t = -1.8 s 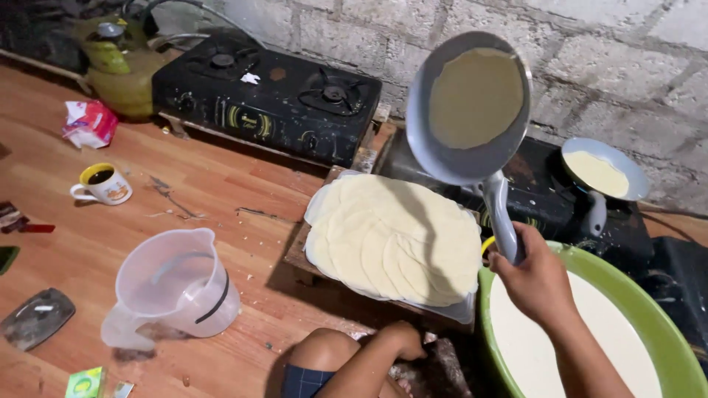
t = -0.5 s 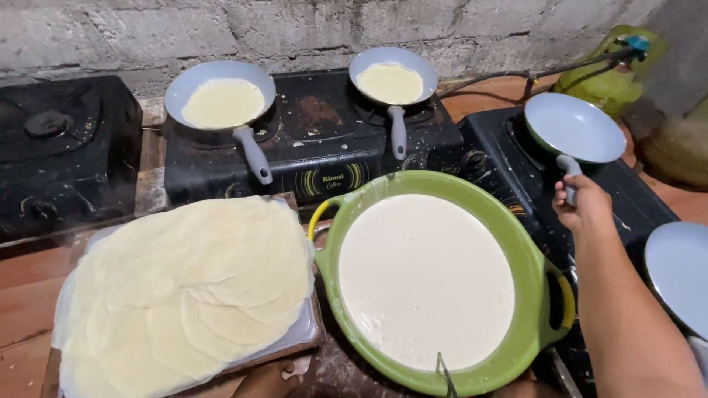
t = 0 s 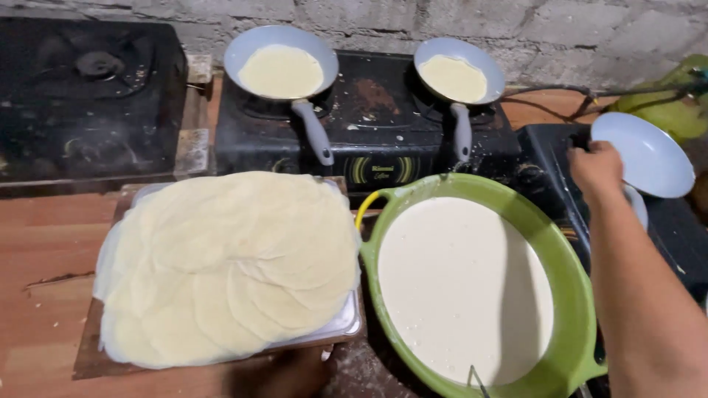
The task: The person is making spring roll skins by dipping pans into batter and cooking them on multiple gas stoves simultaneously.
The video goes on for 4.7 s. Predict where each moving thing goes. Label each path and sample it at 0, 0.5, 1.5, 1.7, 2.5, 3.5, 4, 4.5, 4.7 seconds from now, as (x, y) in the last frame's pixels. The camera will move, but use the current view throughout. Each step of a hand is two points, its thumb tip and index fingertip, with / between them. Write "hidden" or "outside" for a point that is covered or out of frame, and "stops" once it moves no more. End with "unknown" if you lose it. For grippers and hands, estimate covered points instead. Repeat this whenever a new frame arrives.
grey frying pan: (281, 63) (281, 63) (281, 63) (281, 63) (281, 63) (267, 120) (241, 130) (283, 73) (281, 62)
grey frying pan: (459, 71) (446, 64) (222, 145) (292, 52) (462, 67) (464, 74) stops
right hand: (575, 154)/(590, 149) (448, 151)/(450, 149) (332, 313)/(315, 270) (369, 250)/(369, 198) (465, 127)/(463, 128) (328, 233)/(319, 225) (332, 308)/(328, 257) (306, 142)/(303, 143) (298, 137)/(292, 138)

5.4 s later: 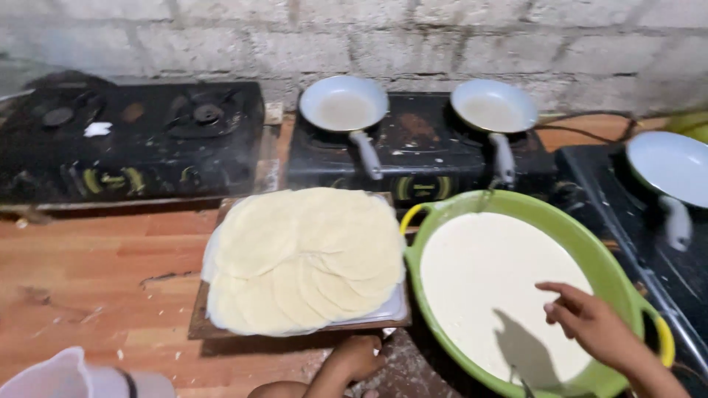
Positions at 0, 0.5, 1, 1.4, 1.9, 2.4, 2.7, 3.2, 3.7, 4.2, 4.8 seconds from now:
grey frying pan: hidden outside outside outside (624, 282) (567, 292) (561, 307) (581, 362) outside outside outside
long-handled metal ladle: (521, 381) outside (581, 397) (673, 369) outside outside outside outside outside outside outside
left hand: (381, 362)/(378, 356) (602, 383)/(605, 365) outside outside (495, 383)/(480, 354) (473, 395)/(456, 366) outside/(453, 375) outside outside outside outside
right hand: (544, 310)/(529, 290) outside outside outside outside outside outside outside outside outside outside

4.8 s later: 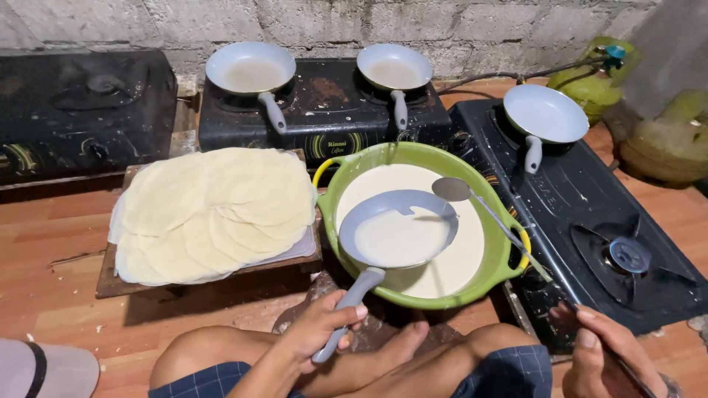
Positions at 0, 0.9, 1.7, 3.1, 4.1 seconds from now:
grey frying pan: (545, 113) (545, 113) (545, 113) (362, 170) (425, 227)
grey frying pan: (398, 229) (477, 112) (703, 194) (646, 249) (646, 249)
long-handled metal ladle: (531, 260) (501, 291) (456, 229) (510, 285) (522, 228)
left hand: (359, 312)/(359, 310) (396, 244)/(387, 223) (639, 237)/(617, 225) (324, 296)/(313, 272) (340, 334)/(348, 306)
right hand: (592, 336)/(587, 321) (559, 330)/(553, 321) (514, 275)/(507, 268) (567, 301)/(559, 297) (597, 299)/(590, 280)

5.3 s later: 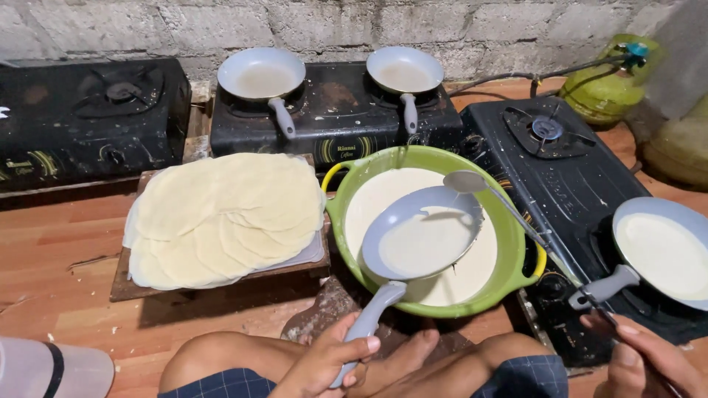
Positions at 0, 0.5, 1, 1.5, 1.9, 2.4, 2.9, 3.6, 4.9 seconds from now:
grey frying pan: (404, 70) (404, 70) (404, 70) (404, 70) (404, 70) (401, 61) (336, 137) (408, 236) (412, 241)
grey frying pan: (423, 232) (469, 202) (486, 67) (568, 101) (562, 104) stops
long-handled metal ladle: (548, 249) (547, 240) (507, 234) (515, 239) (500, 225) (511, 222) (517, 258) (524, 262) (539, 282)
left hand: (370, 341)/(382, 317) (385, 343)/(381, 301) (462, 156)/(451, 135) (578, 137)/(570, 138) (465, 104)/(456, 86) (420, 122)/(416, 121) (346, 257)/(339, 243) (364, 351)/(362, 330) (373, 312)/(372, 315)
right hand: (634, 315)/(616, 302) (647, 321)/(611, 313) (549, 260)/(544, 254) (528, 251)/(525, 246) (531, 247)/(524, 243) (535, 252)/(530, 244) (560, 268)/(552, 266) (589, 269)/(580, 263) (603, 349)/(605, 334)

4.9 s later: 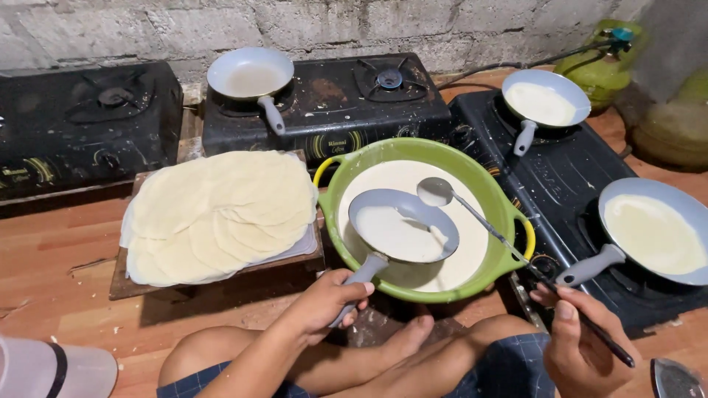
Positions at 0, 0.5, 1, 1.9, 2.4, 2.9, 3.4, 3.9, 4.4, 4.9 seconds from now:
grey frying pan: (250, 73) (250, 73) (250, 73) (250, 73) (254, 70) (283, 104) (327, 152) (441, 226) (459, 207) (401, 224)
grey frying pan: (403, 226) (424, 216) (431, 151) (397, 51) (392, 59) stops
long-handled metal ladle: (514, 252) (525, 223) (531, 205) (454, 217) (450, 224) (485, 233) (518, 252) (521, 232) (548, 243) (505, 248)
left hand: (365, 288)/(365, 291) (339, 330)/(350, 310) (370, 262)/(368, 238) (416, 84)/(414, 86) (292, 102)/(280, 99) (297, 193)/(295, 187) (332, 266)/(318, 246) (382, 323)/(383, 304) (384, 302)/(387, 282) (358, 280)/(351, 285)

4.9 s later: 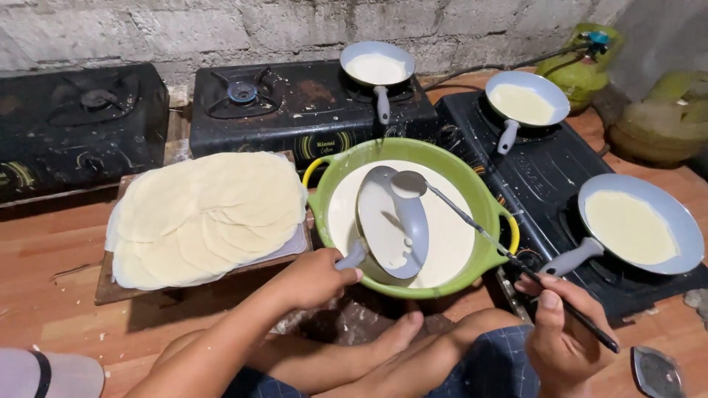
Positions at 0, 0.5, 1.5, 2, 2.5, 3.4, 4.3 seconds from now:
grey frying pan: (393, 222) (392, 219) (437, 220) (441, 217) (255, 71) (244, 73) (244, 73)
long-handled metal ladle: (492, 243) (524, 245) (523, 224) (529, 231) (462, 248) (460, 245) (429, 282)
left hand: (352, 276)/(345, 282) (350, 284)/(349, 285) (341, 332)/(353, 303) (346, 329)/(350, 297) (279, 144)/(272, 140) (314, 218)/(308, 200) (324, 321)/(331, 300)
right hand: (553, 296)/(555, 282) (584, 298)/(584, 289) (600, 296)/(577, 286) (622, 311)/(596, 300) (523, 284)/(514, 277) (497, 260)/(493, 252) (432, 287)/(436, 273)

